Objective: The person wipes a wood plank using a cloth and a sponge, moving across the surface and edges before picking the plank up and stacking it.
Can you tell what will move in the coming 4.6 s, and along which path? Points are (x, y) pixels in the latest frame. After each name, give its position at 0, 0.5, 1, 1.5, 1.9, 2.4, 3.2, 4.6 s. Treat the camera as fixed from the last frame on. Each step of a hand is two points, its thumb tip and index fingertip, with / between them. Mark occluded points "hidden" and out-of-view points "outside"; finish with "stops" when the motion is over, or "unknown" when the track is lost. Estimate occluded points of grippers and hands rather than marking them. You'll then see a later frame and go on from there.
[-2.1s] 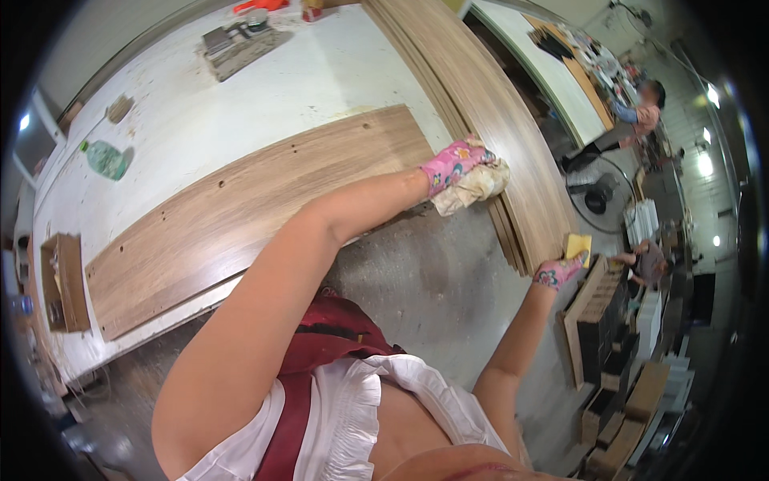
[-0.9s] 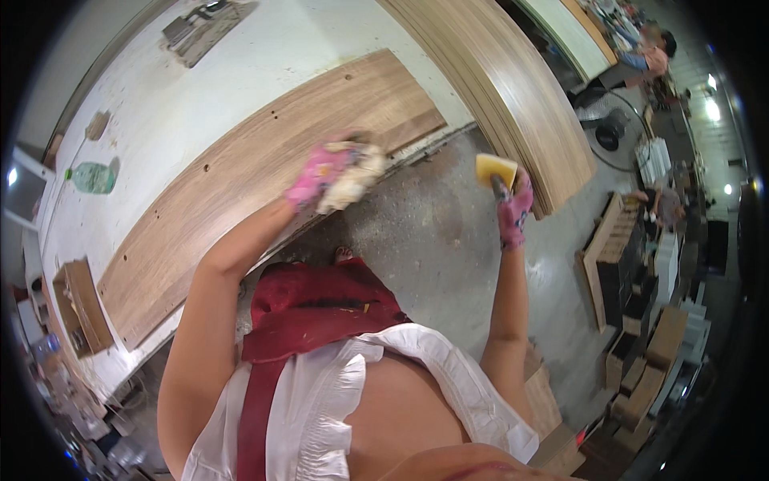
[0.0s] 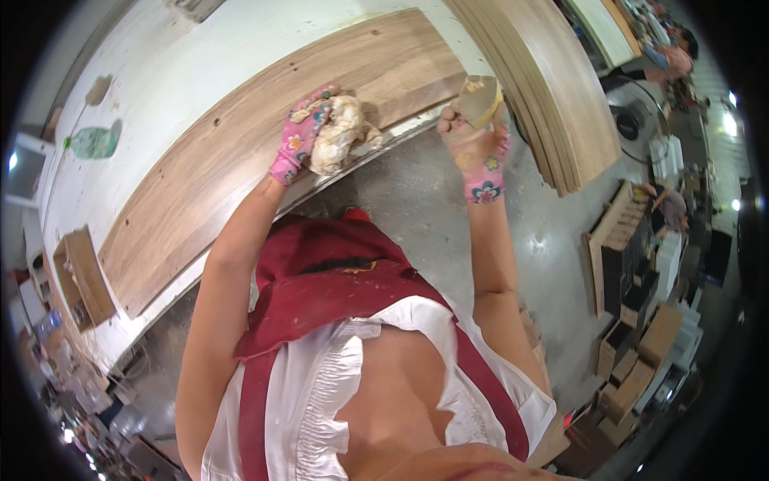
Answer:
crumpled beige cloth: (341, 135) (202, 187) (207, 196) (250, 207) (262, 212) (250, 236) (212, 235) (224, 221)
yellow sanding sponge: (479, 101) (341, 96) (280, 118) (273, 153) (258, 155) (282, 144) (162, 246) (148, 197)
left hand: (334, 108)/(337, 91) (189, 175)/(181, 165) (195, 193)/(185, 184) (253, 206)/(223, 152) (250, 177)/(238, 158) (225, 213)/(221, 193) (211, 231)/(192, 213) (238, 238)/(219, 214)
right hand: (504, 110)/(469, 88) (366, 84)/(308, 97) (295, 99)/(271, 114) (280, 124)/(269, 156) (285, 147)/(279, 140) (293, 126)/(267, 136) (158, 257)/(152, 230) (145, 205)/(141, 190)

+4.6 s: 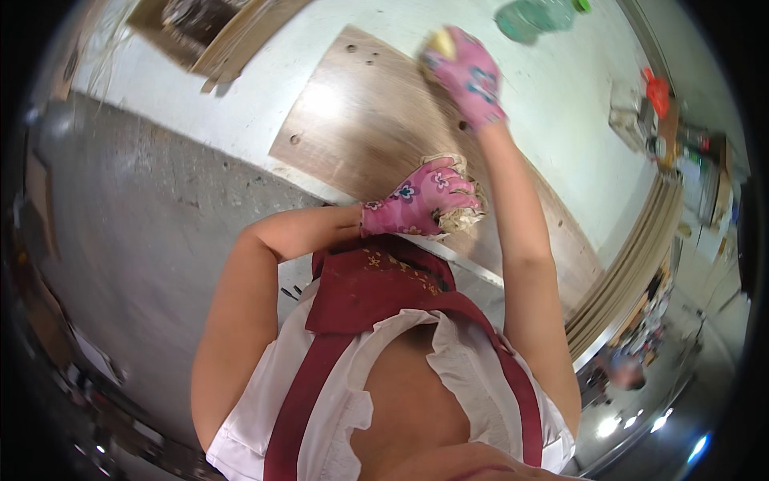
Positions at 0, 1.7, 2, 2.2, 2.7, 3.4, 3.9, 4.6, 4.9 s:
crumpled beige cloth: (460, 204) (448, 205) (459, 138) (497, 164) (585, 255) (486, 153) (284, 40) (234, 157) (413, 131)
yellow sanding sponge: (439, 51) (597, 271) (562, 296) (560, 295) (566, 294) (567, 304) stops
long wood plank with drilled holes: (475, 198) (475, 198) (475, 198) (475, 198) (475, 198) (475, 198) (475, 198) (428, 204) (471, 218)
left hand: (443, 225)/(476, 206) (449, 200)/(460, 185) (466, 127)/(473, 113) (511, 156)/(515, 146) (594, 256)/(591, 253) (490, 153)/(498, 143) (298, 16)/(299, 8) (235, 148)/(221, 133) (409, 136)/(415, 109)
right hand: (429, 50)/(440, 31) (596, 272)/(600, 274) (565, 300)/(570, 299) (561, 298)/(567, 299) (566, 297)/(573, 298) (571, 302)/(573, 299) (572, 301)/(574, 296) (571, 294)/(573, 291) (567, 298)/(573, 300)

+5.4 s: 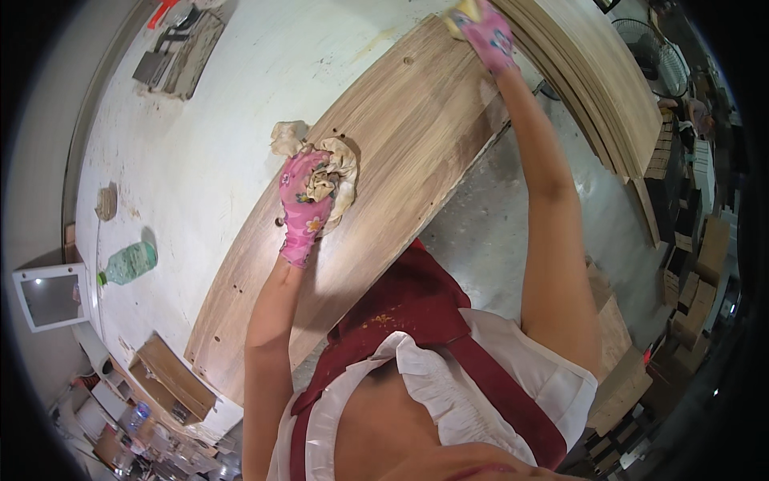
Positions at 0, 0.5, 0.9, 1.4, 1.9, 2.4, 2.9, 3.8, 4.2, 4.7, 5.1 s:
crumpled beige cloth: (329, 174) (333, 176) (327, 175) (321, 175) (329, 170) (258, 264) (213, 330) (217, 352) (210, 344) (244, 278) (304, 189)
yellow sanding sponge: (461, 17) (523, 77) (520, 107) (537, 98) (475, 170) (460, 213) (311, 371) (267, 421) (297, 312) (303, 314) (407, 203)
long wood plank with drilled holes: (361, 192) (310, 257) stops
left hand: (330, 185)/(329, 161) (334, 178)/(332, 158) (327, 171)/(323, 147) (319, 173)/(312, 148) (323, 174)/(318, 147) (257, 277)/(240, 245) (213, 341)/(196, 323) (213, 355)/(196, 347) (204, 343)/(195, 331) (240, 276)/(230, 261) (293, 195)/(291, 169)
right hand: (463, 26)/(472, 13) (518, 75)/(526, 59) (515, 110)/(529, 101) (526, 99)/(540, 94) (463, 179)/(474, 157) (446, 224)/(461, 211) (320, 371)/(311, 360) (275, 423)/(261, 416) (294, 321)/(305, 300) (308, 315)/(313, 291) (402, 213)/(408, 185)

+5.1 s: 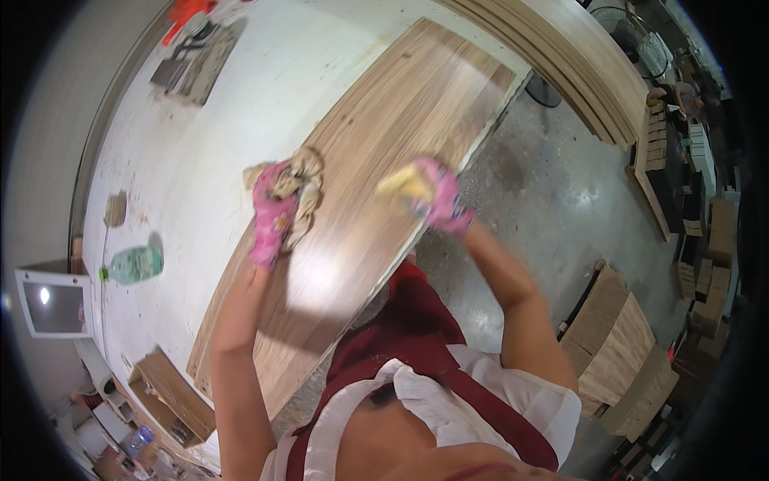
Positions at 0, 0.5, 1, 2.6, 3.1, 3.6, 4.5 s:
crumpled beige cloth: (298, 188) (480, 79) (456, 163) (277, 431) (224, 432) (210, 431) (272, 419)
yellow sanding sponge: (402, 185) (394, 218) (516, 168) (255, 207) (482, 6) (555, 5) (458, 28)
long wood plank with drilled holes: (354, 192) (354, 192) (354, 192) (380, 254) (355, 244) (348, 224) (357, 226)
left hand: (287, 195)/(283, 167) (451, 56)/(452, 40) (435, 163)/(448, 150) (260, 438)/(256, 426) (220, 428)/(213, 420) (198, 417)/(192, 416) (261, 419)/(252, 421)
right hand: (399, 196)/(401, 167) (400, 234)/(390, 198) (527, 173)/(503, 145) (256, 192)/(256, 170) outside outside (463, 22)/(448, 21)

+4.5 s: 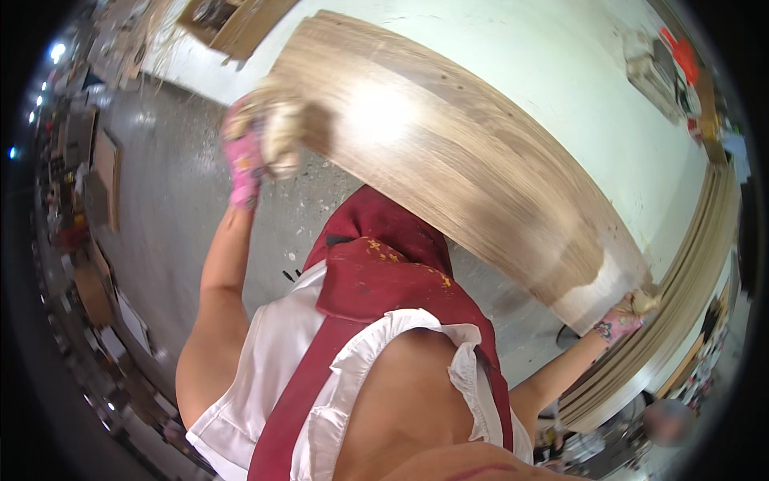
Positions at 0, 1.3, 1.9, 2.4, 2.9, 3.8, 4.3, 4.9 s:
crumpled beige cloth: (276, 127) (410, 176) (425, 192) (442, 188) (547, 213) (543, 199) (546, 198) (549, 202)
yellow sanding sponge: (644, 301) (298, 4) (498, 82) (623, 235) (635, 253) (584, 351) (532, 295) (585, 341)
long wood plank with drilled holes: (463, 168) (477, 179) stops
left hand: (274, 114)/(265, 100) (421, 173)/(432, 149) (412, 194)/(449, 182) (440, 188)/(468, 180) (549, 209)/(572, 205) (548, 192)/(568, 190) (551, 202)/(575, 188) (554, 202)/(578, 191)
right hand: (648, 308)/(649, 293) (294, 8)/(305, 3) (478, 86)/(490, 86) (611, 236)/(616, 238) (625, 260)/(633, 257) (587, 349)/(594, 354) (530, 297)/(543, 297) (589, 346)/(592, 352)

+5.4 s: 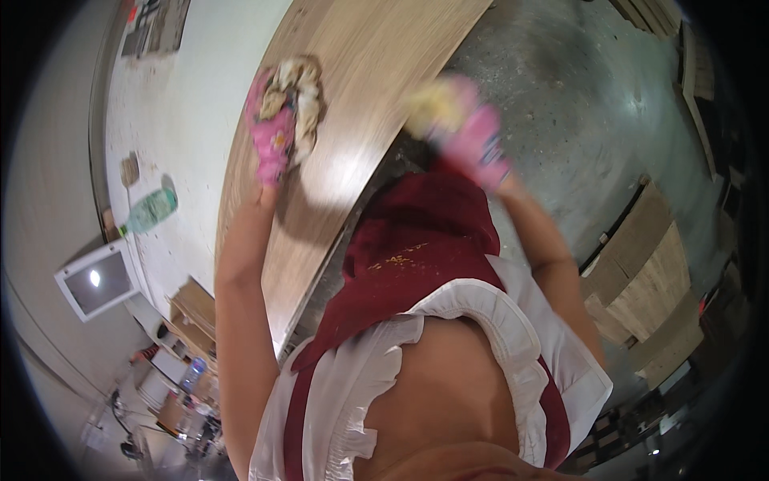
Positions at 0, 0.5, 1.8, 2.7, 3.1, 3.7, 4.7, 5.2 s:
crumpled beige cloth: (297, 102) (312, 124) (255, 275) (241, 260) (293, 305) (419, 107) (434, 108) (283, 313)
yellow sanding sponge: (430, 108) (327, 264) (296, 317) (307, 275) (345, 206) (554, 3) (504, 23) (359, 23)
left hand: (290, 97)/(279, 71) (313, 102)/(304, 82) (235, 263)/(220, 257) (235, 260)/(216, 252) (301, 303)/(287, 290) (427, 110)/(419, 62) (445, 119)/(442, 79) (284, 305)/(264, 312)
right hand: (426, 110)/(425, 90) (331, 269)/(327, 252) (297, 323)/(289, 314) (302, 281)/(302, 266) (345, 213)/(342, 194) (550, 0)/outside (506, 25)/(516, 6) (348, 25)/(353, 8)

